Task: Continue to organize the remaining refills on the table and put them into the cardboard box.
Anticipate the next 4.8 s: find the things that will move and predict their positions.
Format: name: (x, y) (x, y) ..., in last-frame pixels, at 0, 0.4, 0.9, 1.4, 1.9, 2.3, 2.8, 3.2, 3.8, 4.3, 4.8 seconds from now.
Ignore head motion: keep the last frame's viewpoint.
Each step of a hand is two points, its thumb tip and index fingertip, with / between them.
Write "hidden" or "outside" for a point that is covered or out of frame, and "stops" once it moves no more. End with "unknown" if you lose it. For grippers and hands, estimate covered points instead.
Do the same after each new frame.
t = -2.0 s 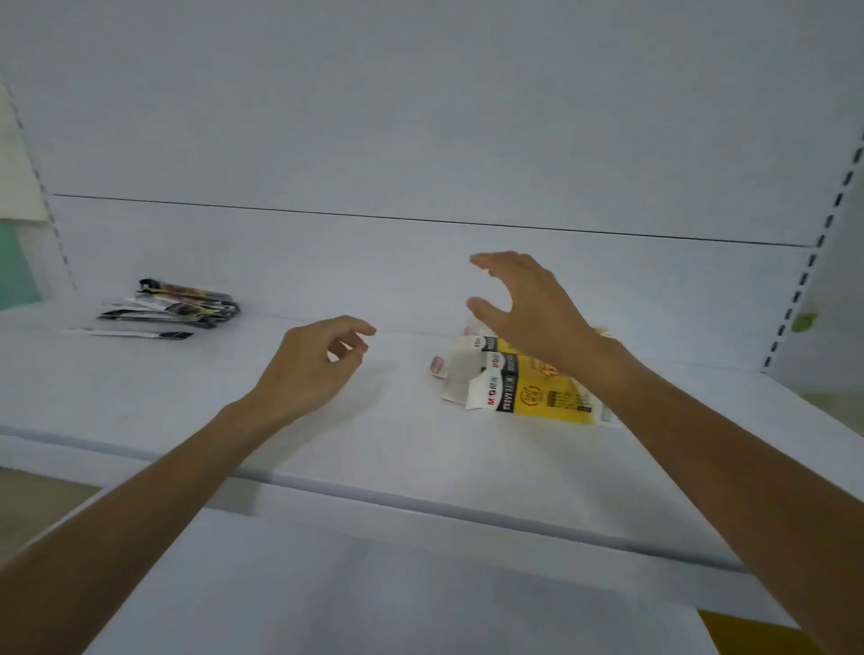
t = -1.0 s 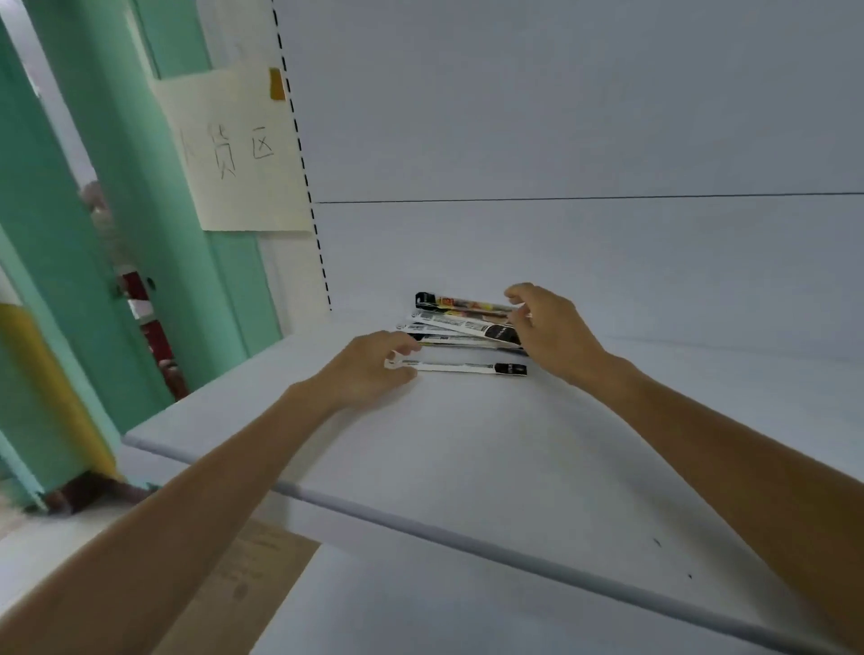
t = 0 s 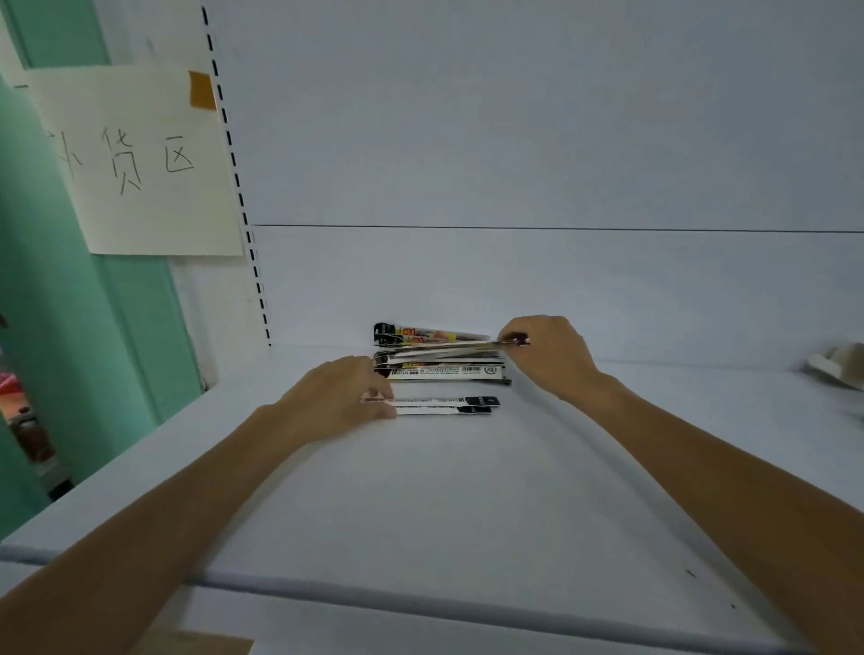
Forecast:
bunch of packaged pen refills: (432, 404) (381, 368) (443, 350) (444, 359) (463, 390) (483, 420) (554, 427) (721, 410) outside outside outside
left hand: (400, 402)/(394, 399) (343, 371)/(363, 364) (429, 363)/(422, 380) (451, 358)/(462, 345) (471, 402)/(463, 355) (461, 435)/(453, 442) (561, 431)/(545, 402) (784, 433)/(748, 419) outside outside outside
right hand: (507, 339)/(496, 339) (510, 348)/(494, 352) (491, 334)/(493, 350) (482, 338)/(494, 342) (462, 419)/(493, 412) (528, 373)/(536, 376) (609, 380)/(624, 422) (787, 404)/(779, 386) outside outside outside

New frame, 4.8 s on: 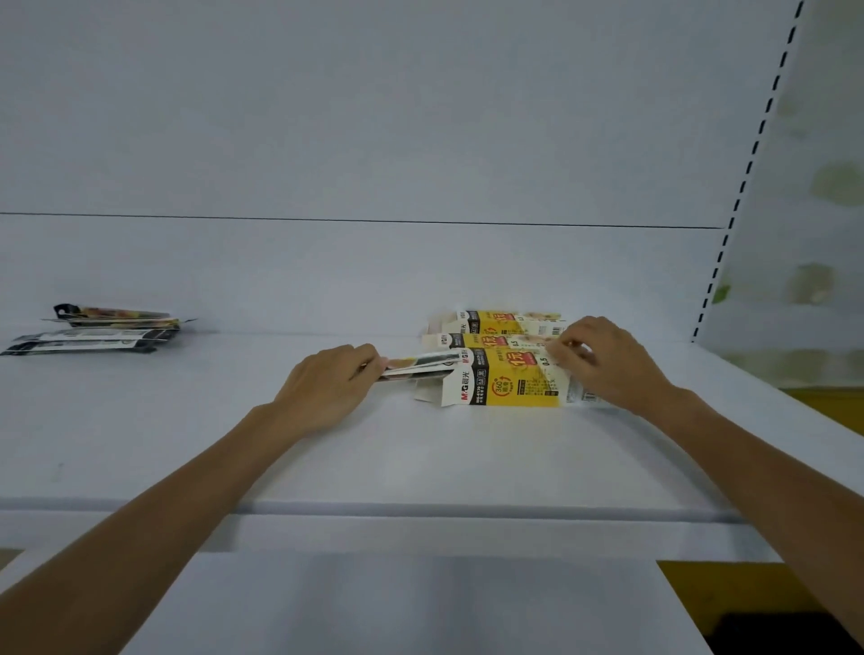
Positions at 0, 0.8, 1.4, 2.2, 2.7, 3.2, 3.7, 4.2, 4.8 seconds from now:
bunch of packaged pen refills: (402, 367) (419, 369) (424, 370) (438, 378) (433, 383) (423, 380) (434, 374) stops
left hand: (378, 353)/(376, 372) (394, 357)/(399, 379) (394, 361)/(392, 380) (431, 362)/(432, 383) (451, 378)/(440, 390) (425, 397)/(420, 386) (454, 378)/(429, 348) (444, 366)/(440, 357) (441, 370)/(446, 374)
right hand: (549, 347)/(561, 359) (552, 349)/(549, 348) stops

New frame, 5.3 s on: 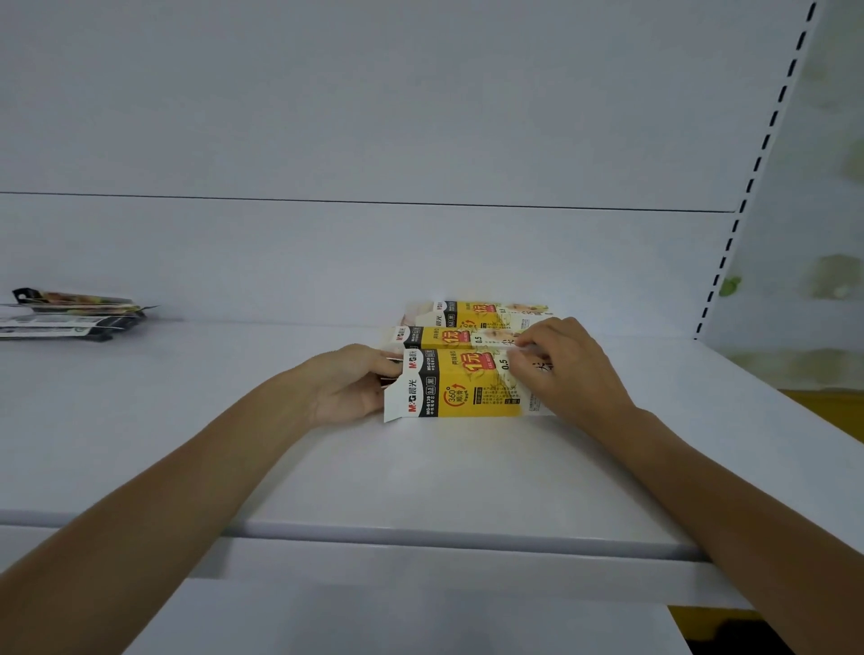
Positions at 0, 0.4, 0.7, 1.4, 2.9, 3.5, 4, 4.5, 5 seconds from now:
bunch of packaged pen refills: hidden hidden hidden hidden (66, 327) (66, 327) (58, 332) (14, 323) outside
yellow cardboard refill box: (475, 382) (473, 380) (474, 381) (474, 380) (506, 376) stops
left hand: (408, 379)/(434, 365) (388, 357)/(388, 357) (393, 372)/(395, 367) (417, 394)/(426, 361) outside outside outside outside outside
right hand: (512, 349)/(517, 343) (513, 345)/(517, 341) (511, 345)/(517, 344) (510, 346)/(517, 343) (76, 207)/(69, 147) (47, 270)/(58, 247) (39, 328)/(55, 319) outside/(11, 304) outside

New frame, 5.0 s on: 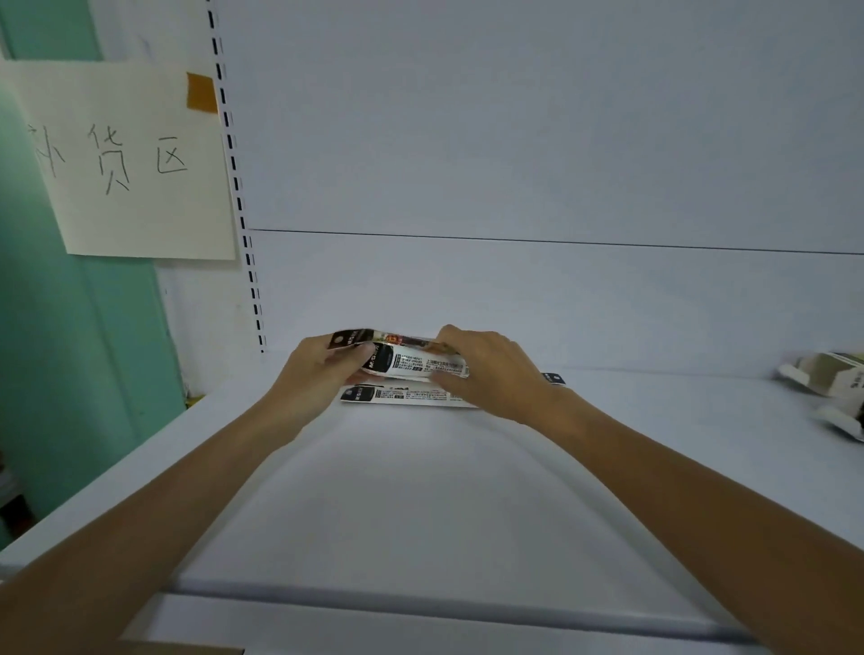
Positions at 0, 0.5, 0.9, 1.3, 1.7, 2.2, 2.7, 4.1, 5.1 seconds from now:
bunch of packaged pen refills: (409, 359) (446, 397) (439, 414) (431, 420) (469, 411) (532, 406) (793, 422) (839, 438) hidden
left hand: (370, 344)/(389, 341) (421, 396)/(415, 390) (381, 405)/(400, 409) (410, 436)/(403, 421) (435, 422)/(429, 425) (543, 413)/(542, 395) outside/(862, 416) outside outside
right hand: (431, 367)/(439, 345) (473, 402)/(461, 405) (467, 442)/(466, 410) (464, 428)/(476, 422) (522, 424)/(501, 391) (549, 408)/(554, 409) outside outside outside

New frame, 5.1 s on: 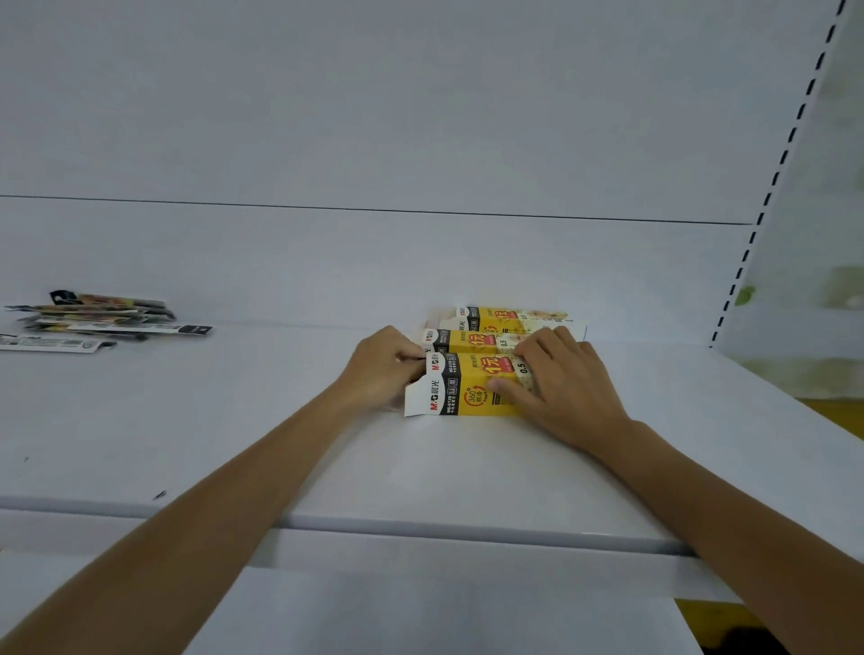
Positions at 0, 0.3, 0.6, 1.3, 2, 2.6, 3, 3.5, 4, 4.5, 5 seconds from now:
bunch of packaged pen refills: hidden hidden hidden hidden hidden (33, 342) (14, 346) outside (59, 348) (229, 301) (363, 325)
yellow cardboard refill box: (497, 384) (496, 386) (496, 384) (495, 372) (496, 363) stops
left hand: (429, 362)/(430, 376) (440, 367)/(452, 384) (416, 378)/(426, 363) (371, 368)/(393, 350) (63, 358)/(87, 312) outside outside outside (37, 347)/(60, 339) (209, 300)/(222, 294) (337, 325)/(341, 323)
right hand: (487, 372)/(520, 362) (488, 374)/(521, 364) (493, 388)/(517, 365) (480, 382)/(499, 344) (209, 261)/(207, 217) (117, 337)/(133, 324) (63, 314)/(54, 318) outside/(32, 323) (71, 354)/(77, 349) (249, 283)/(272, 263) (491, 327)/(497, 315)

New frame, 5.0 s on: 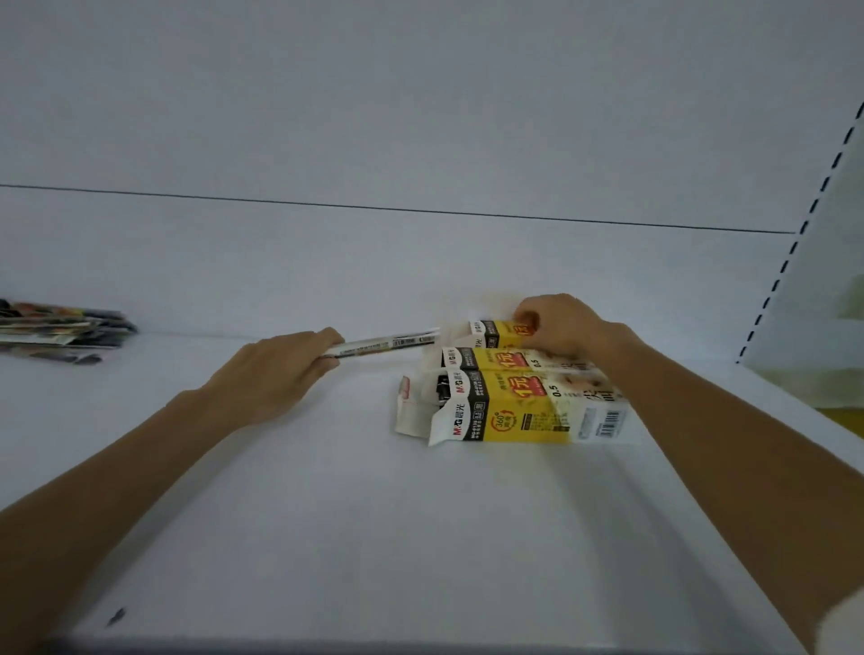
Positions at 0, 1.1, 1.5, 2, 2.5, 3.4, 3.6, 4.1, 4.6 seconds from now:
bunch of packaged pen refills: (367, 347) (337, 495) (397, 474) (404, 509) hidden hidden hidden hidden hidden
yellow cardboard refill box: (524, 334) (543, 466) (555, 471) (551, 471) (546, 471) (580, 500) (585, 503) (547, 462) (531, 458)
left hand: (336, 349)/(341, 344) (251, 480)/(301, 440) (329, 442)/(375, 427) (349, 467)/(367, 462) (413, 538)/(420, 529) (506, 532)/(496, 462) (509, 542)/(500, 462) (430, 519)/(452, 484) (423, 524)/(451, 468)
right hand: (509, 344)/(513, 329) (514, 508)/(497, 427) (465, 500)/(489, 425) (464, 503)/(491, 428) (484, 487)/(489, 410) (496, 543)/(461, 410) (483, 565)/(459, 455) (451, 496)/(445, 417) (543, 462)/(530, 397)

